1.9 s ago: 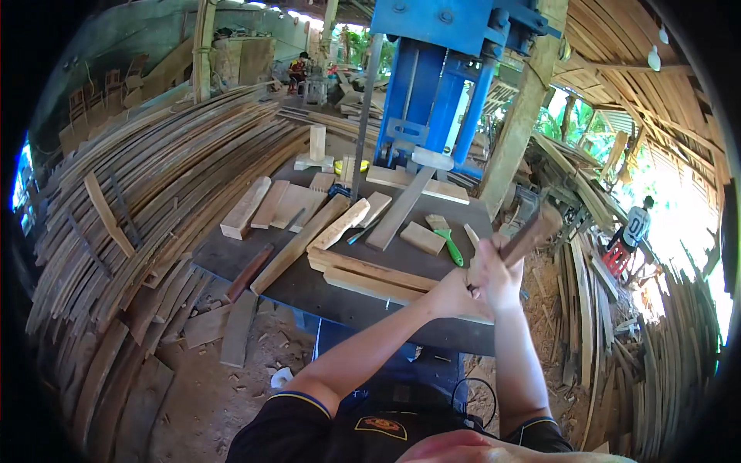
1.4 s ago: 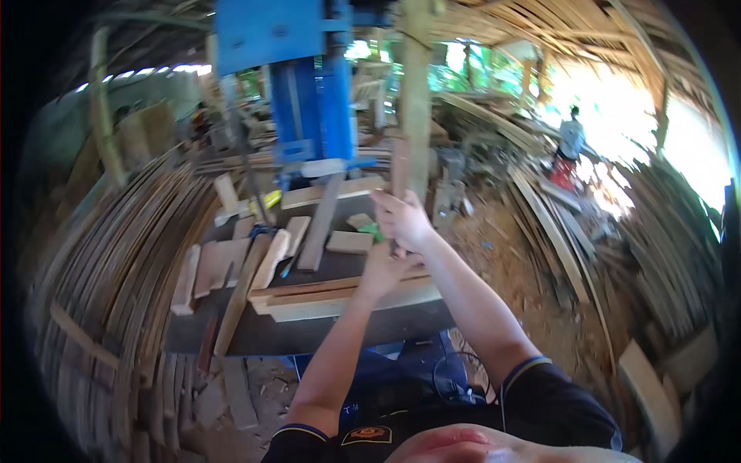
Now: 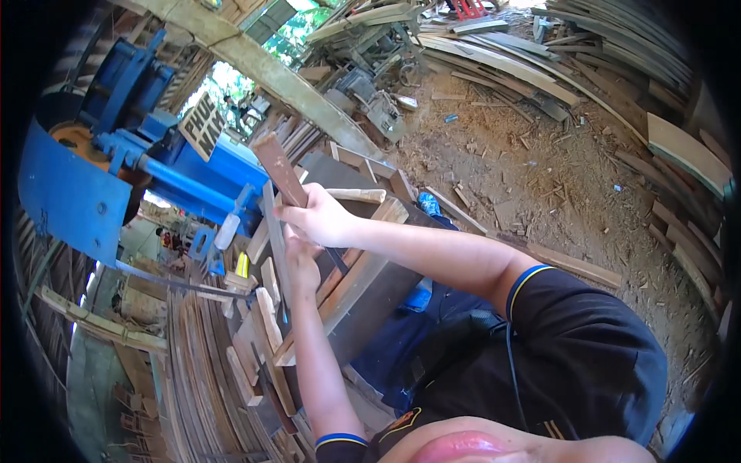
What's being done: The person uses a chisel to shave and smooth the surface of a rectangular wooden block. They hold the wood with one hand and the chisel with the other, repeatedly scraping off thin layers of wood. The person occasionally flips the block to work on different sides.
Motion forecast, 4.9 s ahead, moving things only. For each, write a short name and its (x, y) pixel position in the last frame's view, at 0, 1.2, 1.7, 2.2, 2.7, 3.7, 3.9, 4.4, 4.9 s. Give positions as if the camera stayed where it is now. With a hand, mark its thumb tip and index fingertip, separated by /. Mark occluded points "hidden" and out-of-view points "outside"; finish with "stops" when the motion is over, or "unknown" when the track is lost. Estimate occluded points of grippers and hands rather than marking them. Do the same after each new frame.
wooden-handled chisel: (303, 211) (392, 190) (378, 180) (317, 209) (268, 276) (255, 265) (251, 283) (320, 273) (322, 237)
left hand: (281, 236)/(292, 216) (297, 208)/(320, 215) (306, 200)/(325, 210) (314, 273)/(313, 281) (322, 312)/(313, 315) (330, 310)/(308, 311) (332, 310)/(309, 312) (334, 309)/(310, 313) (329, 300)/(308, 305)
right hand: (276, 209)/(288, 217) (378, 146)/(400, 157) (352, 142)/(373, 157) (290, 218)/(307, 223) (255, 290)/(256, 277) (240, 280)/(250, 267) (241, 296)/(250, 279) (247, 241)/(259, 243) (250, 206)/(261, 213)

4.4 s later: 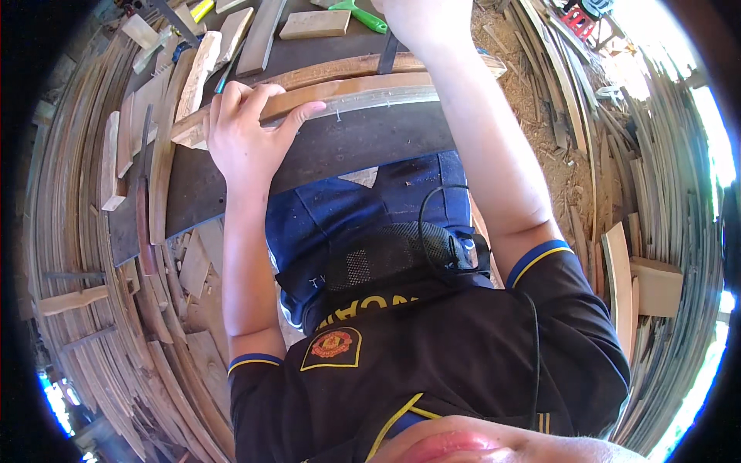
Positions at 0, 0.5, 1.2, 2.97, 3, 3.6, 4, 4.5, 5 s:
wooden-handled chisel: (391, 42) (378, 17) (459, 18) (545, 125) (555, 126) (561, 135) (528, 82) (440, 37) (441, 45)
pale curved wood piece with nails: (342, 95) (334, 88) (337, 97) (380, 127) (381, 125) (382, 125) (378, 116) (376, 101) (383, 107)
curved wood piece with dark grain: (336, 69) (336, 69) (336, 69) (382, 96) (382, 95) (388, 95) (377, 88) (376, 75) (382, 78)
left hand: (313, 105)/(276, 90) (313, 90)/(277, 80) (322, 112)/(281, 101) (327, 147)/(298, 119) (328, 146)/(299, 118) (329, 148)/(297, 121) (326, 138)/(296, 113) (327, 116)/(295, 92) outside
right hand: outside outside outside (648, 122)/(613, 148) (654, 121)/(623, 147) (678, 150)/(638, 166) (579, 22)/(545, 57) outside outside

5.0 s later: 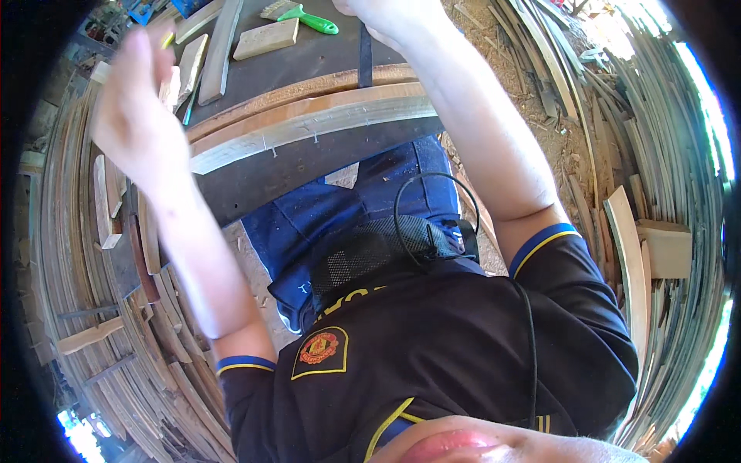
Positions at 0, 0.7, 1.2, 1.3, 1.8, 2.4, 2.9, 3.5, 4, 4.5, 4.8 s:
wooden-handled chisel: (366, 37) (351, 55) (423, 50) (434, 50) (475, 53) (483, 32) outside (197, 15) outside (494, 84) (509, 199)
pale curved wood piece with nails: (313, 118) (313, 118) (313, 118) (313, 118) (293, 124) (300, 122) (301, 135) stops
curved wood piece with dark grain: (307, 89) (307, 89) (307, 89) (307, 89) (276, 97) (290, 96) (292, 92) (292, 92) (292, 92) (298, 109) (323, 111)
left hand: (141, 37)/(166, 30) outside outside outside (405, 63)/(357, 58) (382, 63)/(360, 55) (318, 45)/(319, 8) (261, 25)/(293, 28) (329, 4)/(357, 35) (300, 30)/(295, 46) (299, 38)/(289, 72)
right hand: outside outside outside outside (510, 13)/(521, 41) outside/(545, 1) outside (166, 25)/(194, 17) outside (434, 45)/(466, 84) (530, 213)/(537, 216)

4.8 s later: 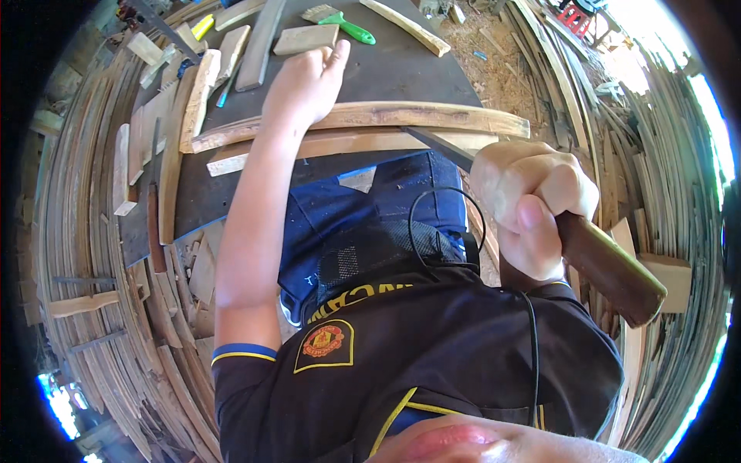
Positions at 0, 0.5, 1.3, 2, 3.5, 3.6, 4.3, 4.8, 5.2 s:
wooden-handled chisel: (515, 193) (536, 140) (511, 204) (497, 222) (525, 135) (526, 137) (500, 165) (507, 177) (527, 159)
pale curved wood piece with nails: (347, 142) (347, 142) (347, 142) (347, 142) (351, 134) (353, 134) (348, 136) (357, 132) (362, 133)
curved wood piece with dark grain: (353, 115) (363, 110) (378, 122) (367, 118) (357, 109) (361, 110) (357, 108) (369, 104) (378, 106)
left hand: (342, 44)/(326, 75) (339, 31)/(325, 70) (350, 38)/(327, 70) (367, 45)/(343, 74) (255, 119)/(235, 121) (254, 119)/(235, 121) (257, 125)/(237, 129) (379, 157)/(368, 83) (386, 137)/(387, 77)
right hand: (531, 201)/(538, 213) (604, 132)/(598, 165) (559, 271)/(570, 251) (521, 280)/(536, 273) (599, 129)/(594, 161) (596, 136)/(587, 166) (546, 245)/(546, 224) (539, 244)/(551, 230) (610, 198)/(597, 211)

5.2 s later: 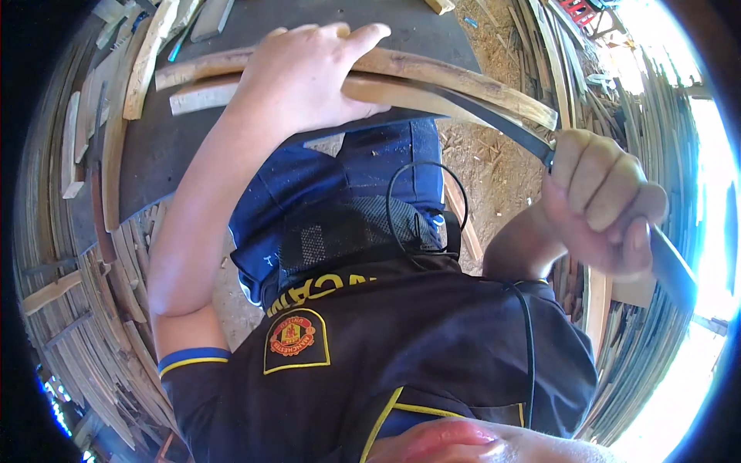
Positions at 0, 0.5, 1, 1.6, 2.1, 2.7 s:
wooden-handled chisel: (556, 160) (585, 153) (690, 156) (566, 127) (542, 127) (564, 131)
pale curved wood piece with nails: (342, 89) (365, 86) (363, 79) (404, 85) (367, 76) (302, 90)
curved wood piece with dark grain: (365, 59) (373, 59) (371, 52) (414, 62) (375, 49) (318, 55)
left hand: (371, 96)/(381, 27) (403, 107)/(392, 29) (397, 85)/(414, 6) (384, 97)/(412, 10) (220, 88)/(202, 57) (170, 100)/(161, 62)
right hand: (643, 239)/(617, 238) (670, 204)/(642, 209) unknown

